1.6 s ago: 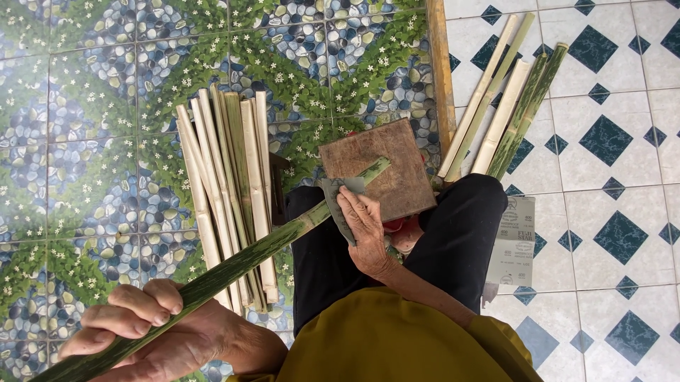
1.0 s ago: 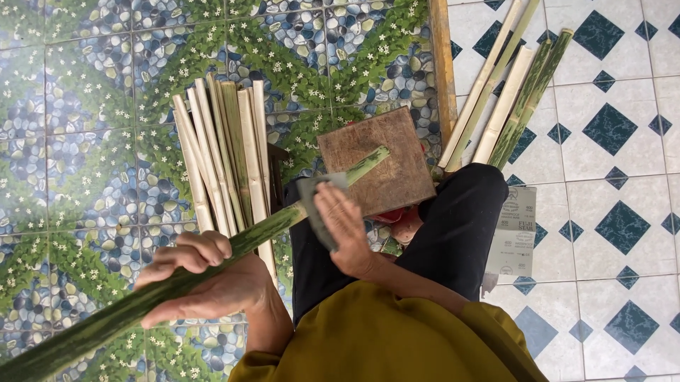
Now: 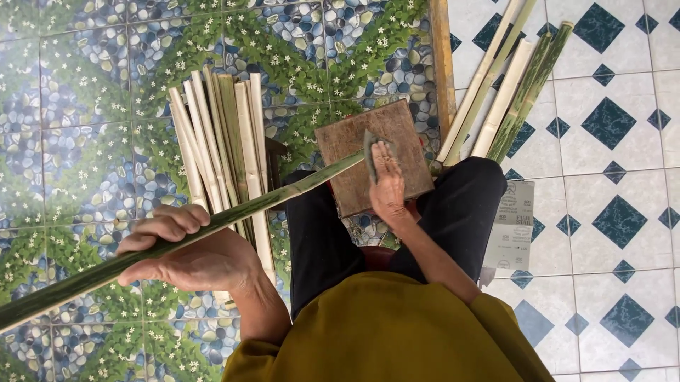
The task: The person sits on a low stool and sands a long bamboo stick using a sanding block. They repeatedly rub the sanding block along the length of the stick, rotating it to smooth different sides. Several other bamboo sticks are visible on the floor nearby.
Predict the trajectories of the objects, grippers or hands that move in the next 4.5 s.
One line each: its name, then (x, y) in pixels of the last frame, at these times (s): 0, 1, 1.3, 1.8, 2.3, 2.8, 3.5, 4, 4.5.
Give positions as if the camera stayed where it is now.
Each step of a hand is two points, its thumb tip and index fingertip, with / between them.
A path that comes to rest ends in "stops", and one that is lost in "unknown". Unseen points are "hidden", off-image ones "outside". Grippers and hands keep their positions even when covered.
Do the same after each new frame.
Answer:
long green bamboo strip: (223, 220) (231, 228) (236, 225) (246, 226) (238, 224) (227, 219) (225, 219) (229, 210) (229, 206)
folded grey sandpaper: (373, 156) (371, 157) (295, 207) (372, 159) (301, 197) (305, 200) (302, 197) (321, 194) (324, 194)
left hand: (127, 283)/(158, 249) (138, 301)/(171, 258) (138, 298)/(172, 254) (148, 306)/(176, 249) (136, 301)/(165, 246) (127, 291)/(161, 240) (107, 300)/(148, 245) (115, 273)/(157, 231) (107, 279)/(138, 211)
right hand: (376, 176)/(372, 149) (375, 168)/(375, 143) (300, 218)/(296, 194) (375, 174)/(376, 144) (310, 205)/(303, 176) (320, 222)/(295, 191) (303, 220)/(292, 192) (323, 223)/(312, 186) (328, 221)/(316, 184)

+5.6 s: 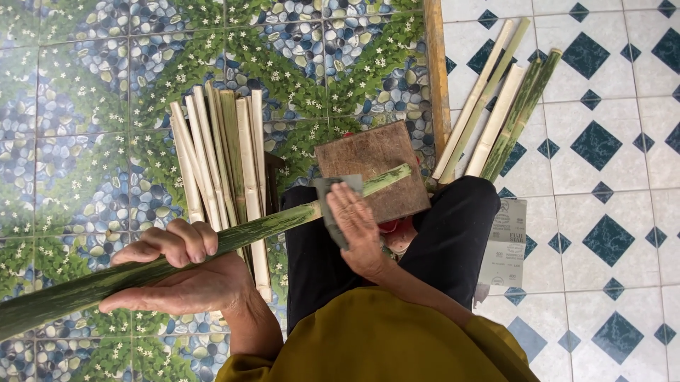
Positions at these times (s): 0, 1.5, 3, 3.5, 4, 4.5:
long green bamboo strip: (232, 239) (231, 245) (230, 240) (227, 229) stops
folded grey sandpaper: (337, 206) (339, 198) (390, 184) (360, 201) (298, 217) (334, 210)
left hand: (111, 305)/(157, 259) (112, 319)/(158, 270) (114, 312)/(137, 256) (110, 290)/(147, 246) (106, 282)/(150, 248) (106, 281)/(149, 246)
right hand: (324, 229)/(330, 197) (344, 217)/(333, 188) (391, 199)/(387, 170) (357, 213)/(354, 188) (308, 228)/(290, 211) (339, 232)/(329, 199)

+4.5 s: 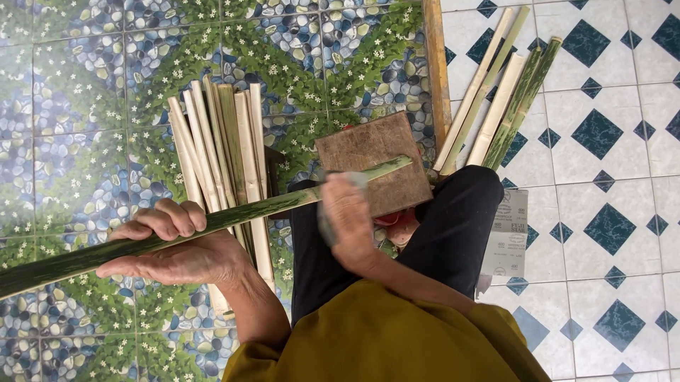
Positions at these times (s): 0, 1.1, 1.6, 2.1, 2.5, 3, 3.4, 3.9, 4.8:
long green bamboo strip: (227, 218) (226, 222) (227, 225) (228, 229) (224, 228) (227, 233) (226, 231) (230, 237) (229, 240)
folded grey sandpaper: (336, 202) (379, 193) (326, 205) (384, 184) (337, 211) (326, 208) (365, 196) (300, 216) (387, 178)
left hand: (109, 275)/(151, 240) (108, 277)/(151, 246) (110, 285)/(154, 252) (113, 291)/(156, 252) (111, 288)/(155, 253) (114, 297)/(155, 257) (115, 294)/(156, 254) (118, 302)/(158, 260) (118, 305)/(157, 263)
right hand: (341, 223)/(330, 191) (380, 212)/(370, 176) (321, 219)/(315, 194) (381, 194)/(386, 166) (351, 234)/(328, 194) (340, 228)/(317, 192) (376, 206)/(359, 178) (310, 231)/(288, 203) (388, 190)/(387, 160)

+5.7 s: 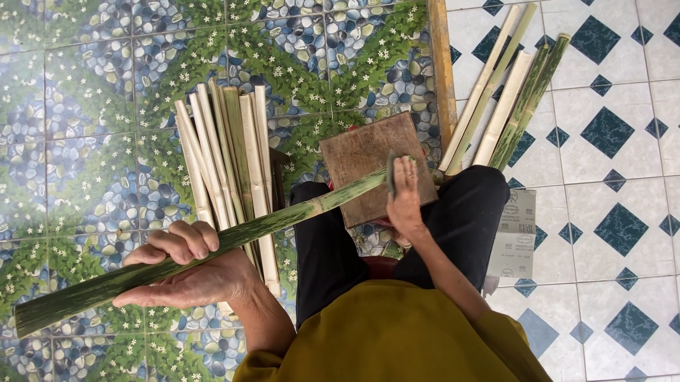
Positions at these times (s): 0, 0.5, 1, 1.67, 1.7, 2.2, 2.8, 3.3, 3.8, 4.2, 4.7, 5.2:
long green bamboo strip: (235, 237) (234, 236) (235, 232) (234, 232) (235, 232) (238, 237) (242, 237) (241, 241) (241, 243) (251, 247) (248, 245) (249, 239)
folded grey sandpaper: (393, 175) (389, 177) (351, 212) (342, 208) (351, 204) (308, 217) (341, 205) (323, 209) (359, 192) (326, 213) (305, 220) (333, 211)
left hand: (125, 302)/(162, 260) (127, 302)/(164, 257) (128, 296)/(164, 253) (124, 295)/(166, 261) (125, 295)/(166, 258) (128, 303)/(168, 260) (132, 307)/(170, 260) (128, 313)/(171, 268) (130, 318)/(174, 273) (129, 334)/(187, 290) (132, 318)/(177, 277) (137, 315)/(176, 269)
right hand: (393, 188)/(392, 159) (385, 191)/(392, 161) (356, 227)/(354, 191) (340, 211)/(339, 189) (357, 211)/(352, 183) (315, 226)/(303, 202) (349, 230)/(335, 185) (329, 224)/(317, 188) (355, 195)/(354, 171) (326, 219)/(316, 194) (300, 233)/(298, 199) (335, 226)/(330, 191)

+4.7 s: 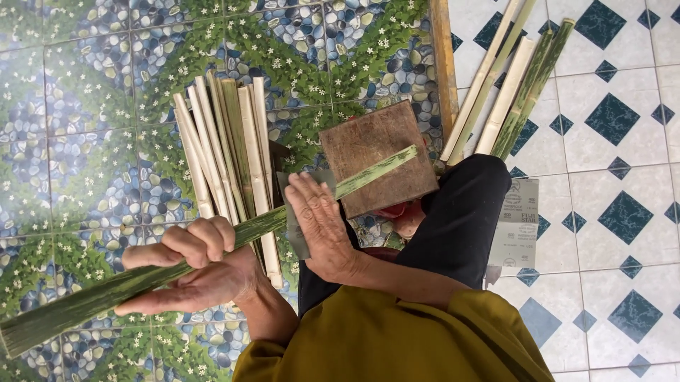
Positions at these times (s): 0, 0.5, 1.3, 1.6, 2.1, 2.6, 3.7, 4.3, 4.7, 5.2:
long green bamboo strip: (243, 233) (244, 227) (238, 227) stops
folded grey sandpaper: (303, 210) (331, 200) (310, 214) (352, 199) (364, 178) (385, 175) (341, 201) (352, 202) (334, 203) (331, 207)
left hand: (128, 306)/(172, 265) (131, 302)/(170, 258) (128, 296)/(165, 249) (130, 294)/(166, 246) (129, 292)/(169, 247) (128, 296)/(166, 247) (121, 290)/(158, 248) stops
right hand: (298, 223)/(295, 189) (334, 216)/(327, 180) (315, 226)/(301, 206) (337, 235)/(342, 188) (368, 196)/(367, 184) (382, 194)/(379, 178) (329, 223)/(325, 195) (341, 235)/(337, 199) (328, 219)/(324, 201) (333, 227)/(317, 209)

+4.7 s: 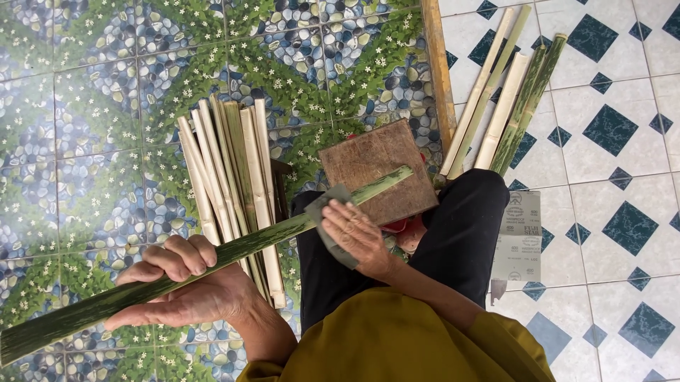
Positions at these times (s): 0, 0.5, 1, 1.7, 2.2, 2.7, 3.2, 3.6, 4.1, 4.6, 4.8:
folded grey sandpaper: (334, 225) (331, 229) (312, 231) (338, 220) (322, 226) (342, 216) (378, 195) (355, 200) (357, 205) (358, 204) (364, 200)
left hand: (120, 325)/(162, 278) (121, 326)/(162, 280) (120, 325)/(162, 280) (119, 324)/(161, 278) (121, 328)/(161, 281) (122, 330)/(163, 283) (120, 333)/(162, 283) (120, 336)/(162, 286) (122, 340)/(163, 290) (124, 343)/(165, 289) (126, 344)/(166, 291)
right hand: (328, 240)/(323, 223) (333, 248)/(317, 231) (309, 243)/(300, 237) (343, 235)/(330, 219) (324, 237)/(311, 210) (337, 218)/(333, 198) (387, 222)/(371, 184) (361, 226)/(350, 192) (359, 219)/(355, 198) (354, 224)/(360, 217) (359, 224)/(361, 216)

